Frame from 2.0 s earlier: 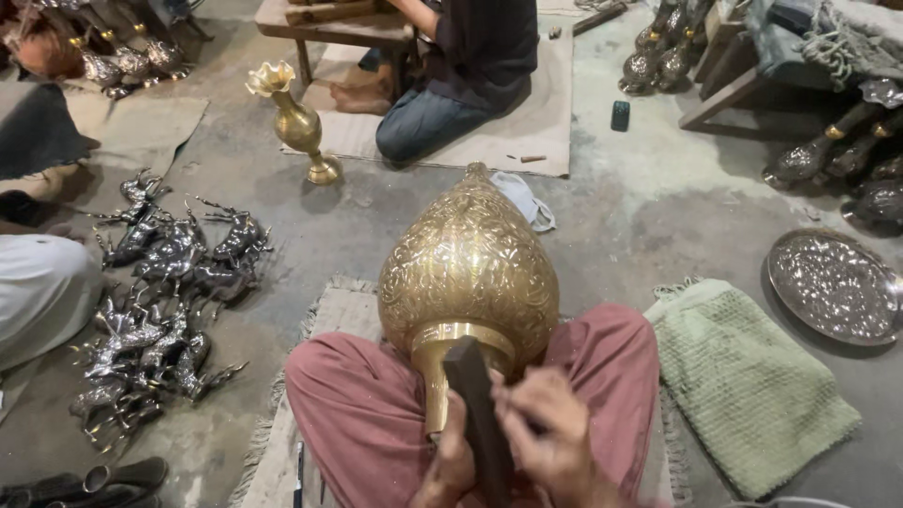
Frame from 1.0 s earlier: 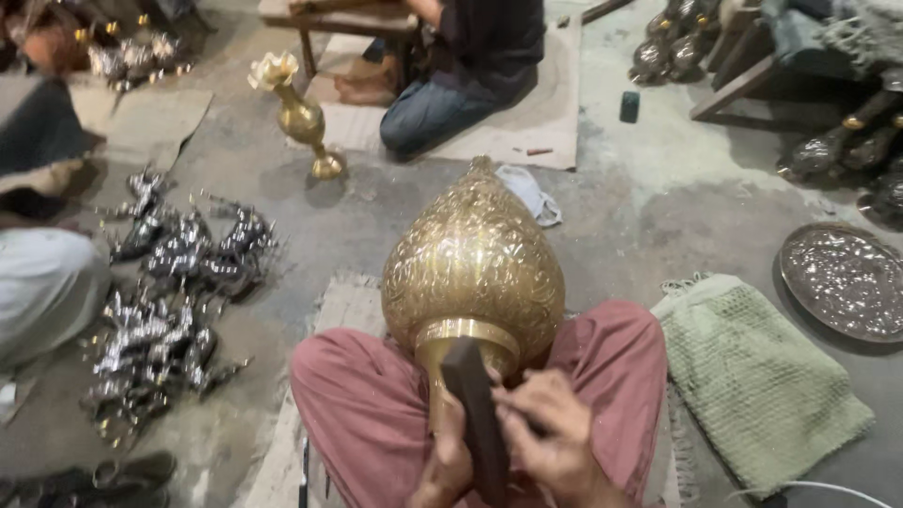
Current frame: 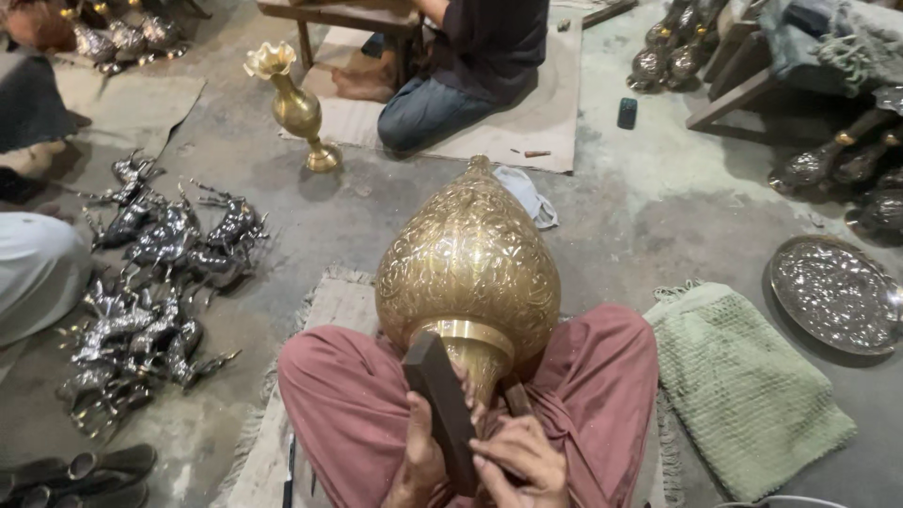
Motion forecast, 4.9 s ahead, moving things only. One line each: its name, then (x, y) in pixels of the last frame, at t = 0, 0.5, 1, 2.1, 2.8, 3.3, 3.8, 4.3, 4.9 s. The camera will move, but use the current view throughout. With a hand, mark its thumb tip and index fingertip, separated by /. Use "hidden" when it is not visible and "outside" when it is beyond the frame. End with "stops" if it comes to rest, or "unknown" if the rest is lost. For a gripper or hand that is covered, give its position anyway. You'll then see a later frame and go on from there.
dark rectangular sharpening stone: (444, 411) (472, 420) (464, 415) (475, 415) (478, 414) (460, 409) (462, 410) (472, 412) (444, 407)
thin metal engraving chisel: (504, 470) (517, 412) (515, 437) (522, 421) (524, 398) (512, 454) (516, 442) (517, 395) (500, 453)
right hand: (482, 439)/(482, 420) (490, 420)/(487, 408) (493, 434)/(491, 416) (494, 417)/(497, 404) (497, 409)/(496, 393) (495, 428)/(494, 412) (491, 425)/(494, 411) (491, 406)/(490, 392) (483, 427)/(484, 412)

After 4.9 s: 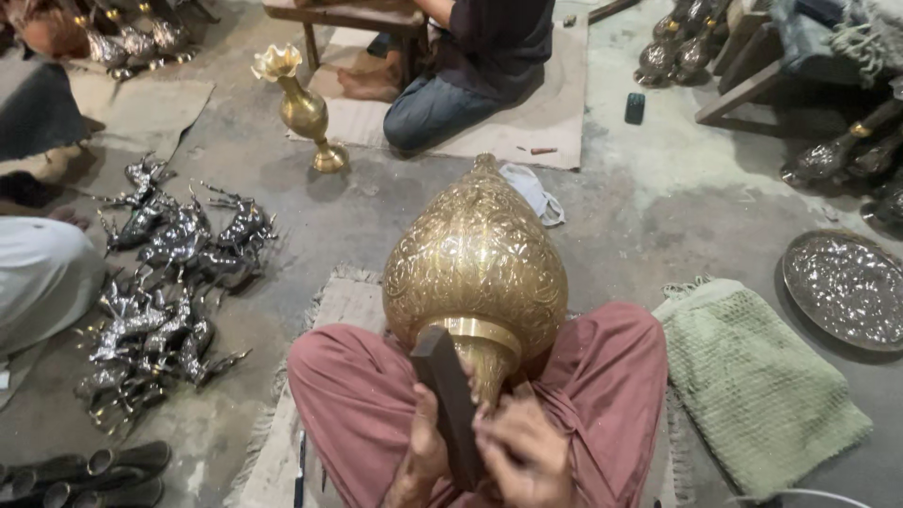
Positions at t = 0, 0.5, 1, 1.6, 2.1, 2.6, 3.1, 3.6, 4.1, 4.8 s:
dark rectangular sharpening stone: (451, 405) (477, 414) (461, 409) (480, 416) (462, 407) (466, 412) (483, 414) (458, 410) (470, 415) (466, 409)
thin metal engraving chisel: (508, 450) (523, 400) (514, 455) (526, 402) (517, 447) (518, 442) (528, 405) (510, 458) (521, 436) (519, 445)
left hand: (420, 389)/(471, 372) (436, 397)/(470, 374) (426, 394)/(475, 376) (438, 390)/(479, 373) (432, 392)/(478, 374) (443, 393)/(483, 378) (425, 390)/(467, 371) (432, 393)/(480, 376) stops

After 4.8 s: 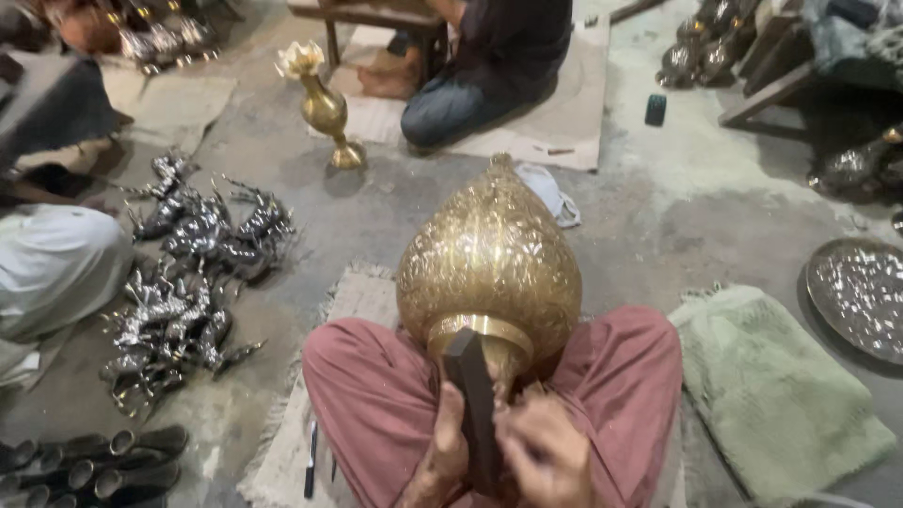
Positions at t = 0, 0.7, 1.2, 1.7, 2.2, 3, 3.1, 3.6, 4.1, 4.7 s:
thin metal engraving chisel: (528, 444) (516, 457) (536, 402) (528, 428) (510, 460) (522, 425) (529, 406) (516, 443) (521, 442) (515, 455)
right hand: (509, 427)/(510, 410) (500, 425)/(498, 408) (508, 407)/(508, 392) (501, 426)/(508, 412) (492, 429)/(492, 412) (500, 422)/(498, 408) (503, 415)/(500, 398) (499, 419)/(500, 407) (500, 418)/(503, 413) (500, 428)/(499, 414)

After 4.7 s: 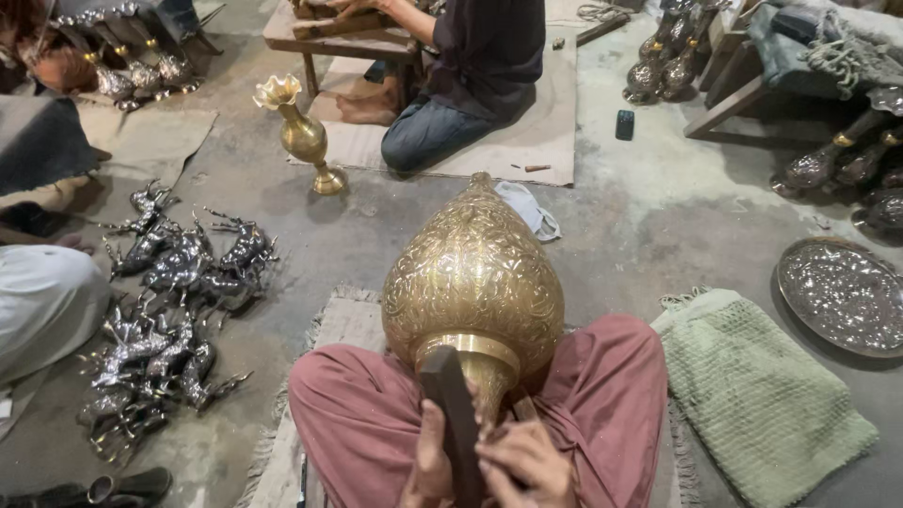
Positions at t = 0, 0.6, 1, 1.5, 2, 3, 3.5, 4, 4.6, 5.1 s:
dark rectangular sharpening stone: (456, 421) (481, 433) (478, 429) (462, 424) (460, 429) (464, 425) (462, 426) (478, 431) (453, 421) (472, 429)
thin metal engraving chisel: (508, 473) (526, 420) (525, 416) (514, 454) (512, 463) (515, 455) (517, 466) (525, 409) (506, 476) (521, 424)
left hand: (429, 407)/(471, 395) (443, 411)/(478, 402) (431, 407)/(464, 393) (426, 408)/(464, 393) (434, 408)/(471, 396) (424, 404)/(463, 389) (434, 405)/(478, 393) (415, 399)/(454, 383) (430, 405)/(469, 394) (439, 403)/(465, 385)
right hand: (491, 446)/(489, 431) (498, 427)/(497, 413) (499, 425)/(497, 410) (489, 436)/(489, 416) (490, 443)/(490, 428) (493, 441)/(494, 424) (494, 437)/(498, 427) (499, 418)/(498, 400) (487, 445)/(487, 427) (493, 433)/(492, 416)

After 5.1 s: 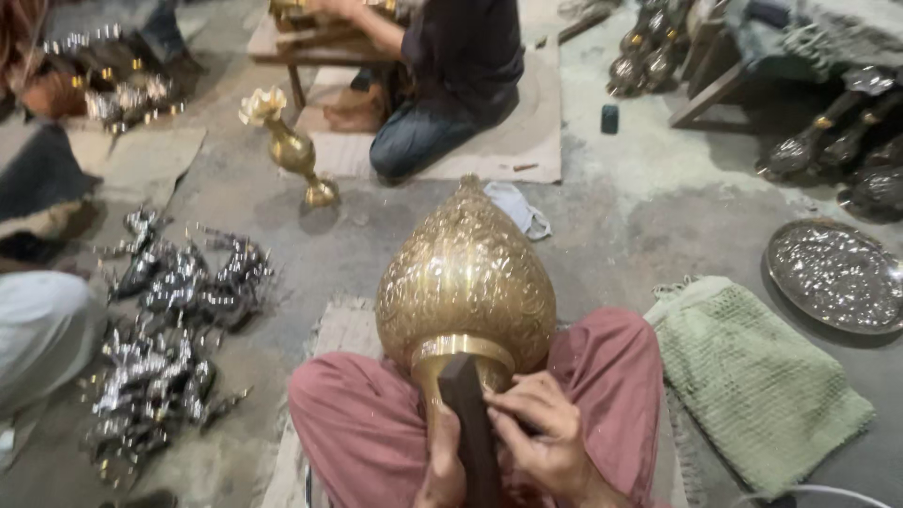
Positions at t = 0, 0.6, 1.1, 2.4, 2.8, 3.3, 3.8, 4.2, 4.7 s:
dark rectangular sharpening stone: (473, 429) (450, 419) (470, 427) (462, 418) (457, 418) (462, 424) (475, 424) (474, 427) (459, 423)
thin metal engraving chisel: (519, 421) (503, 473) (517, 425) (514, 453) (508, 462) (511, 442) (521, 418) (521, 429) (512, 472)

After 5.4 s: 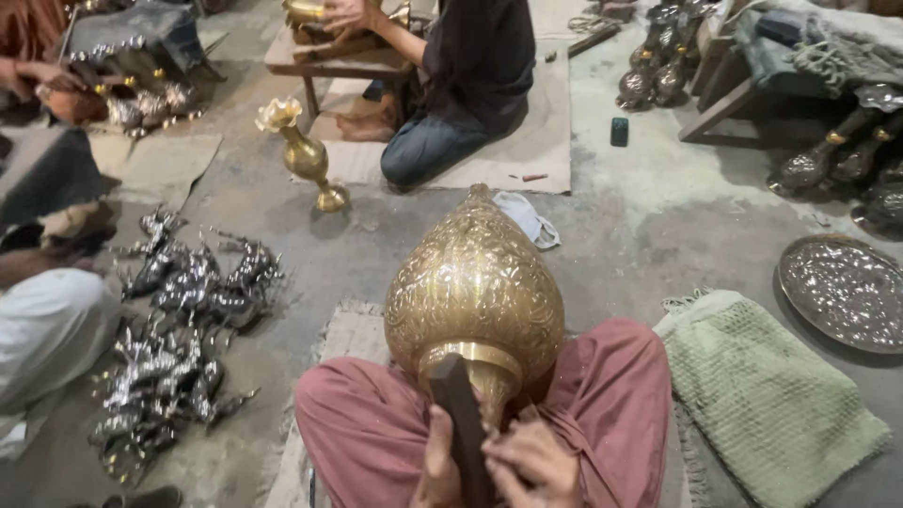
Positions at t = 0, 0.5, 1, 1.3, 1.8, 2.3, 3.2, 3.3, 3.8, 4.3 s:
dark rectangular sharpening stone: hidden hidden hidden hidden hidden hidden (475, 436) (476, 431) (456, 425) (463, 432)
thin metal engraving chisel: (516, 473) (522, 458) (524, 421) (521, 432) (521, 438) (509, 480) (519, 436) (522, 431) (508, 479) (514, 452)
right hand: (496, 450)/(495, 434) (498, 442)/(496, 430) (500, 432)/(498, 413) (497, 434)/(496, 417) (499, 439)/(500, 424) (491, 449)/(490, 435) (496, 440)/(494, 424) (496, 436)/(494, 422) (489, 451)/(488, 436) (490, 442)/(488, 426)

